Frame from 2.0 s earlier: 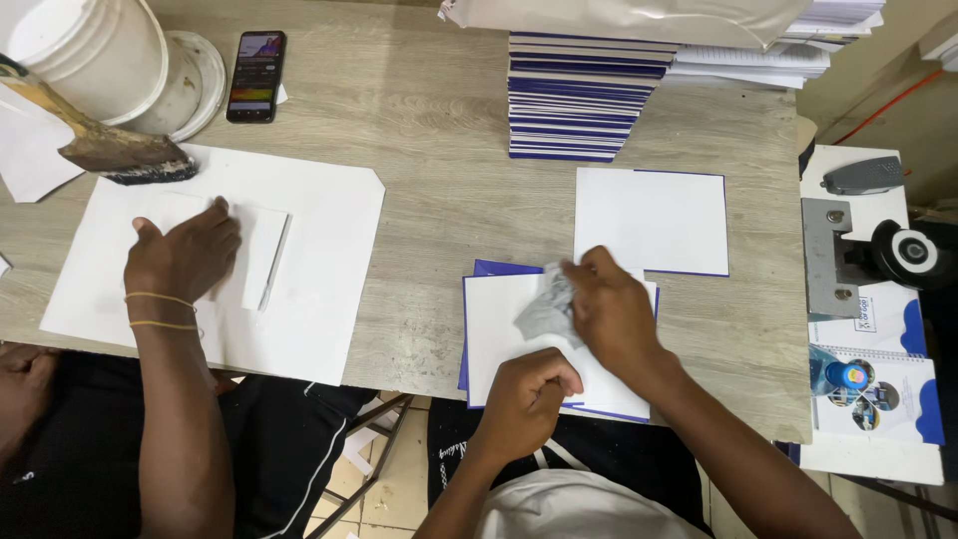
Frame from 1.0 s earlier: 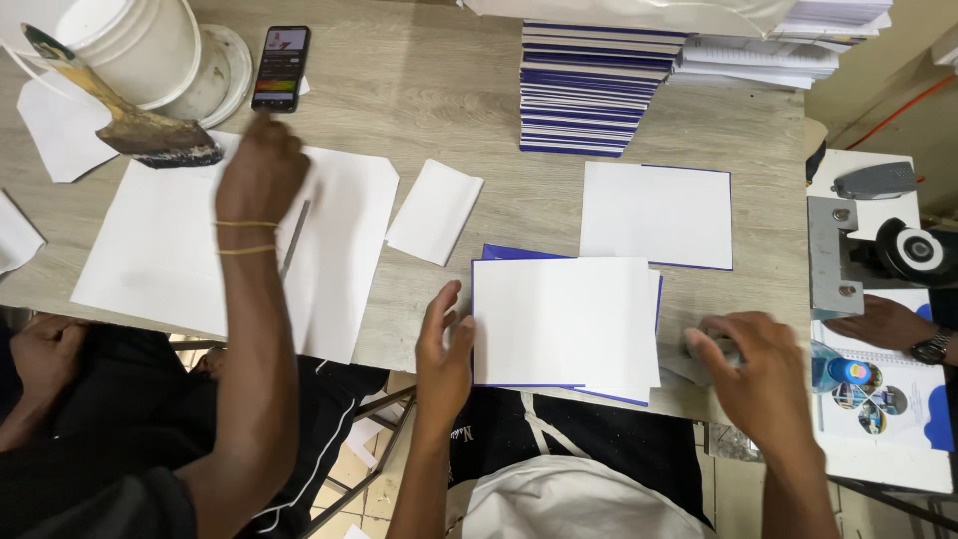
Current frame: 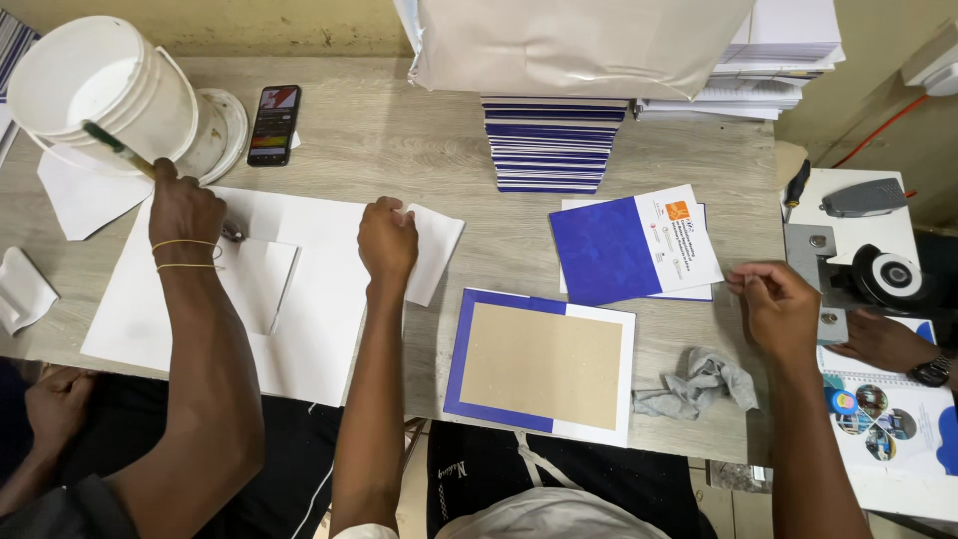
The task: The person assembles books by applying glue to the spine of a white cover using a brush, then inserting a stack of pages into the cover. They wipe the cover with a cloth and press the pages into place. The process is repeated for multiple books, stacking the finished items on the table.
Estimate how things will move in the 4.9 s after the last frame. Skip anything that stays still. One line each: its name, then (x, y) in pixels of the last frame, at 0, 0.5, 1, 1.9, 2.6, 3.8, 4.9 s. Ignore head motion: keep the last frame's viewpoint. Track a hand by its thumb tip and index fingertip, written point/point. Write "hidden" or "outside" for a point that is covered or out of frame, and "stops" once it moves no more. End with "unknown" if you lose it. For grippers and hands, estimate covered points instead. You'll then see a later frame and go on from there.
blue and white book cover: (540, 367) (540, 367) (540, 367) (540, 367) (547, 369) (565, 414) (566, 424)
white paper sheet: (431, 252) (432, 251) (442, 261) (516, 395) (550, 374) (567, 418) (569, 429)
left hand: (408, 215)/(400, 208) (406, 220)/(401, 218) (425, 227)/(424, 227) (522, 370)/(520, 363) (472, 327)/(449, 305) (449, 366)/(458, 377) (441, 390)/(450, 359)
right hand: (752, 278)/(735, 271) (722, 316)/(704, 313) (664, 320)/(659, 305) (562, 385)/(567, 381) (634, 344)/(642, 335) (685, 359)/(697, 356) (703, 365)/(711, 367)

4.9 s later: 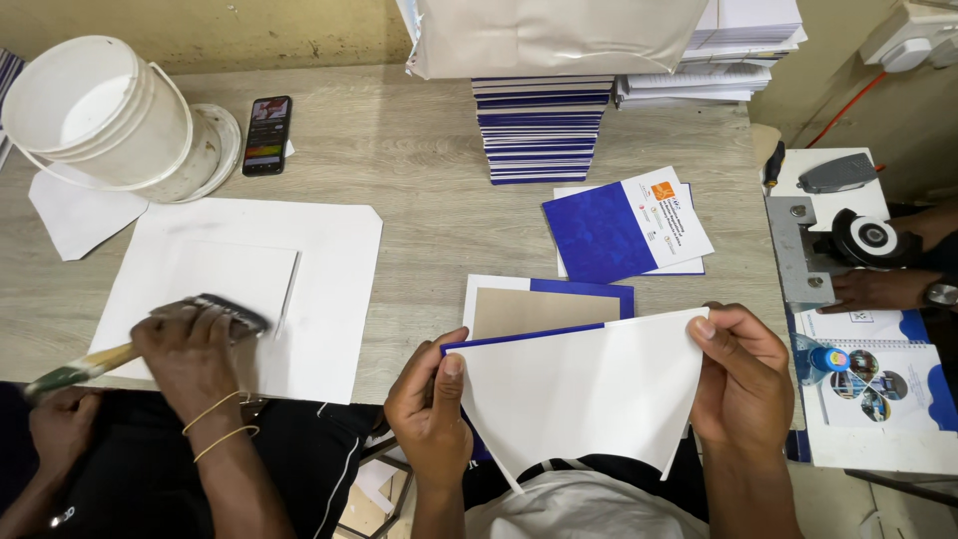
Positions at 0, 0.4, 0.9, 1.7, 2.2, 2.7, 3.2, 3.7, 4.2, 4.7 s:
grey cloth: (721, 344) (721, 344) (721, 344) (721, 344) (721, 344) (684, 358) (618, 360) (578, 368) (533, 298) (511, 287)
blue and white book cover: (575, 386) (577, 389) (545, 364) (567, 305) (557, 304) (548, 331) (548, 327) (539, 322) stops
white paper sheet: (578, 391) (581, 391) (548, 367) (570, 307) (561, 306) (549, 331) (550, 328) (542, 324) stops
left hand: (453, 358)/(460, 332) (457, 349)/(471, 378) (422, 340)/(431, 330) (462, 345)/(461, 314) (448, 349)/(472, 337) (456, 351)/(478, 354) (601, 333)/(570, 279) (542, 307)/(510, 259) (621, 407)/(585, 341) (617, 407)/(586, 344)
right hand: (700, 323)/(707, 324) (733, 310)/(694, 304) (643, 341)/(635, 366) (645, 356)/(643, 375) (631, 376)/(615, 352) (679, 355)/(702, 325) (617, 359)/(617, 343) (598, 372)/(596, 355) (549, 285)/(552, 282) (532, 274)/(540, 273)

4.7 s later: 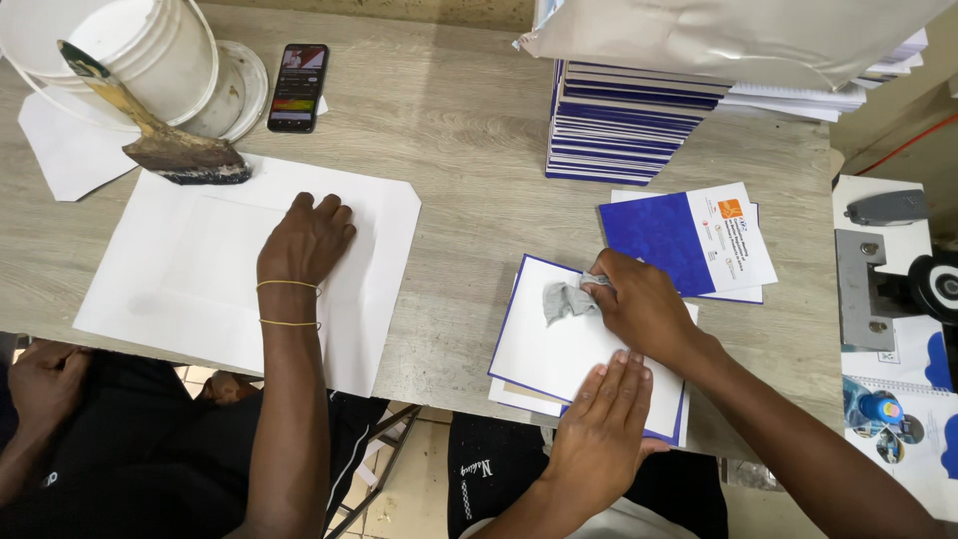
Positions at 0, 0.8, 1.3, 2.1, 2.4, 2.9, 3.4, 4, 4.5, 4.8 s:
grey cloth: (569, 299) (502, 297) (500, 378) (600, 367) (671, 381) (771, 406) (735, 454) outside stops
blue and white book cover: (591, 347) (593, 353) (601, 342) (593, 350) (598, 351) (607, 356) (607, 356) (598, 350) (737, 260) (701, 254)
white paper sheet: (591, 347) (593, 353) (601, 342) (593, 350) (598, 351) (608, 356) (608, 356) (598, 350) (738, 262) (703, 254)
white paper sheet: (225, 262) (225, 262) (225, 262) (225, 262) (225, 262) (225, 262) (225, 262) (225, 262) (225, 262) (467, 192)
left hand: (674, 444)/(647, 372) (670, 441)/(649, 380) (669, 436)/(638, 425) (665, 441)/(655, 396) (665, 438)/(644, 410) (525, 360)/(562, 326) (485, 314)/(520, 289) (544, 265)/(518, 237) (492, 206)/(489, 173) (461, 165)/(449, 157)
right hand: (588, 285)/(596, 285) (526, 279)/(539, 271) (516, 347)/(513, 347) (609, 337)/(615, 342) (676, 387)/(683, 387) (743, 416)/(727, 398) (665, 432)/(675, 445) (691, 352)/(702, 334) (828, 264)/(858, 216) (786, 237)/(802, 221)

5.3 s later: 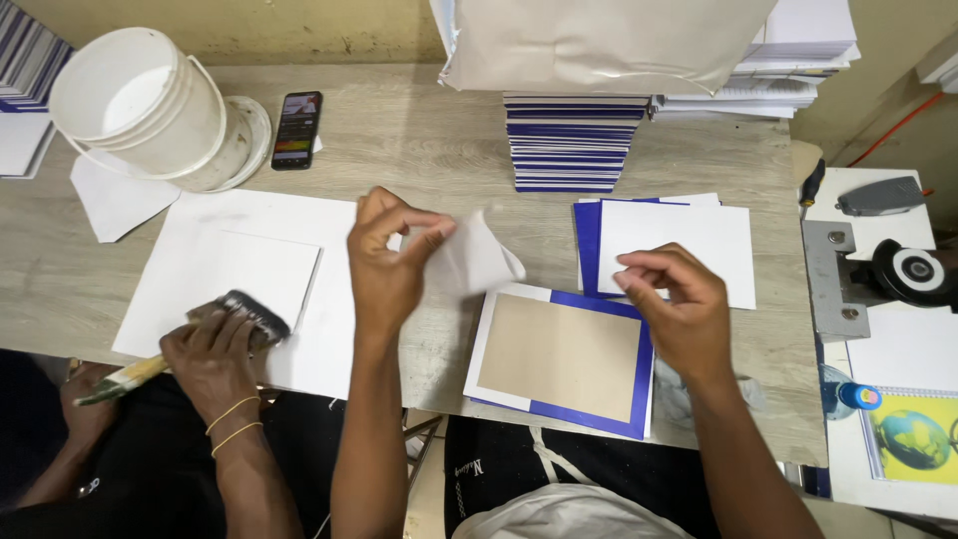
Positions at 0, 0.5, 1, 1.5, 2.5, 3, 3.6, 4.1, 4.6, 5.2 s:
blue and white book cover: (560, 361) (560, 361) (565, 357) (576, 359) (594, 397) (586, 410) (596, 413) (603, 413) (600, 418) (597, 420)
white paper sheet: (473, 258) (553, 375) (565, 362) (568, 363) (591, 401) (585, 415) (595, 419) (600, 418) (596, 423) (596, 426)
left hand: (451, 222)/(445, 220) (472, 335)/(472, 343) (502, 315)/(482, 292) (491, 317)/(476, 296) (495, 345)/(494, 329) (474, 357)/(476, 331) (487, 366)/(492, 354) (490, 368)/(494, 349) (484, 378)/(487, 348) (483, 384)/(482, 343)
right hand: (617, 279)/(617, 262) (648, 379)/(643, 383) (642, 339)/(660, 321) (654, 342)/(675, 313) (706, 346)/(712, 391) (713, 358)/(710, 405) (724, 356)/(722, 403) (720, 349)/(719, 395) stops

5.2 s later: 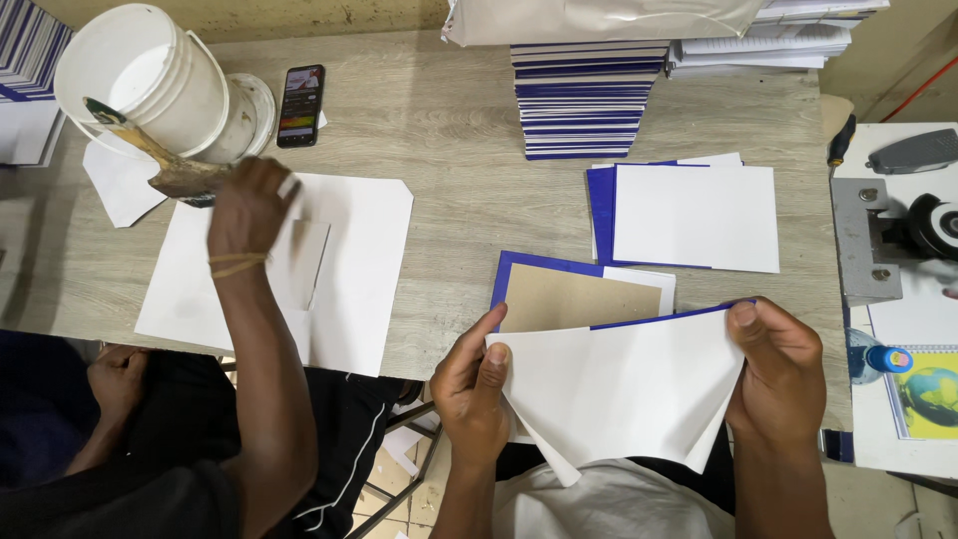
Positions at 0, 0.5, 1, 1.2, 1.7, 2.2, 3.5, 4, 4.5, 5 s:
grey cloth: (773, 345) (773, 345) (773, 345) (773, 345) (714, 348) (693, 281) (455, 374) (454, 412) (618, 315) (637, 253)
blue and white book cover: (617, 383) (567, 343) (591, 293) (596, 293) (582, 332) (581, 333) (587, 323) (590, 325) (576, 325) (582, 323)
white paper sheet: (615, 388) (565, 346) (588, 293) (595, 293) (582, 334) (581, 333) (587, 323) (590, 325) (576, 325) (582, 323)
left hand: (499, 348)/(497, 309) (443, 318)/(455, 351) (498, 329)/(511, 337) (502, 337)/(513, 330) (468, 339)/(436, 315) (669, 388)/(626, 310) (638, 397)/(657, 365) (671, 386)/(663, 369) (515, 280)/(542, 255) (439, 276)/(486, 248)
right hand: (741, 303)/(738, 351) (672, 351)/(664, 368) (696, 338)/(702, 374) (700, 342)/(686, 326) (721, 368)/(742, 350) (696, 315)/(688, 302) (478, 367)/(495, 377) (483, 418)/(502, 420) (635, 363)/(638, 368) (667, 273)/(691, 253)

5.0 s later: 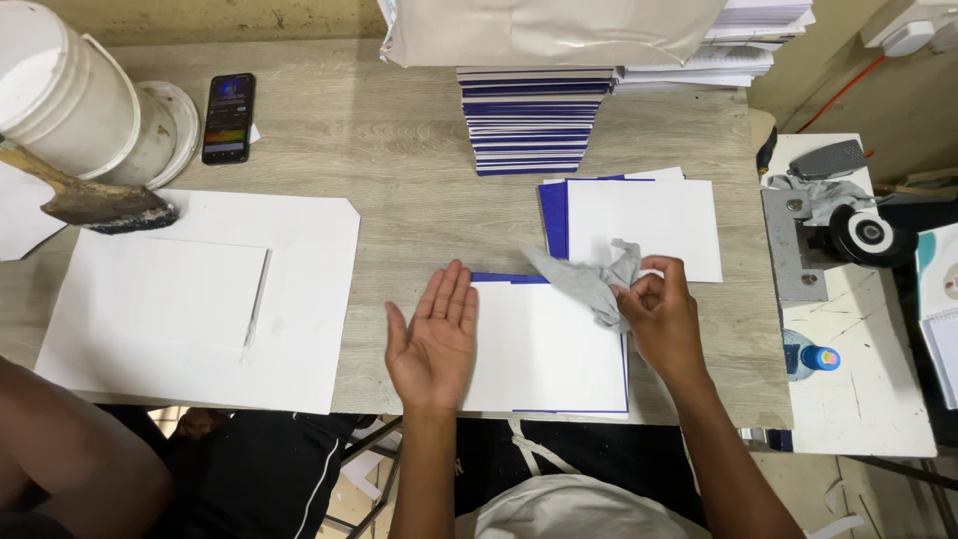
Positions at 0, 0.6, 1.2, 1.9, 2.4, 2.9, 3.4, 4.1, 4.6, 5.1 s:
grey cloth: (591, 280) (671, 375) stops
blue and white book cover: (539, 346) (532, 349) (534, 349) (540, 371) (683, 221) (625, 235) (635, 203) (596, 228) (582, 233) (573, 237)
white paper sheet: (539, 346) (531, 349) (533, 349) (540, 371) hidden hidden hidden hidden hidden hidden
left hand: (389, 305)/(438, 272) (466, 331)/(449, 292) (480, 328)/(449, 299) (489, 341)/(455, 309) (480, 243)/(478, 224) (579, 193)/(545, 195) (563, 190)/(563, 170) (522, 229)/(531, 225) (510, 238)/(511, 228) (513, 243)/(519, 235)
right hand: (619, 292)/(641, 272) (644, 341)/(657, 314) (609, 347)/(616, 313) (630, 363)/(652, 314) (774, 251)/(779, 246) (678, 228)/(706, 211) (696, 224)/(707, 204) (643, 240)/(656, 236) (631, 248)/(641, 247) (632, 248)/(637, 249)

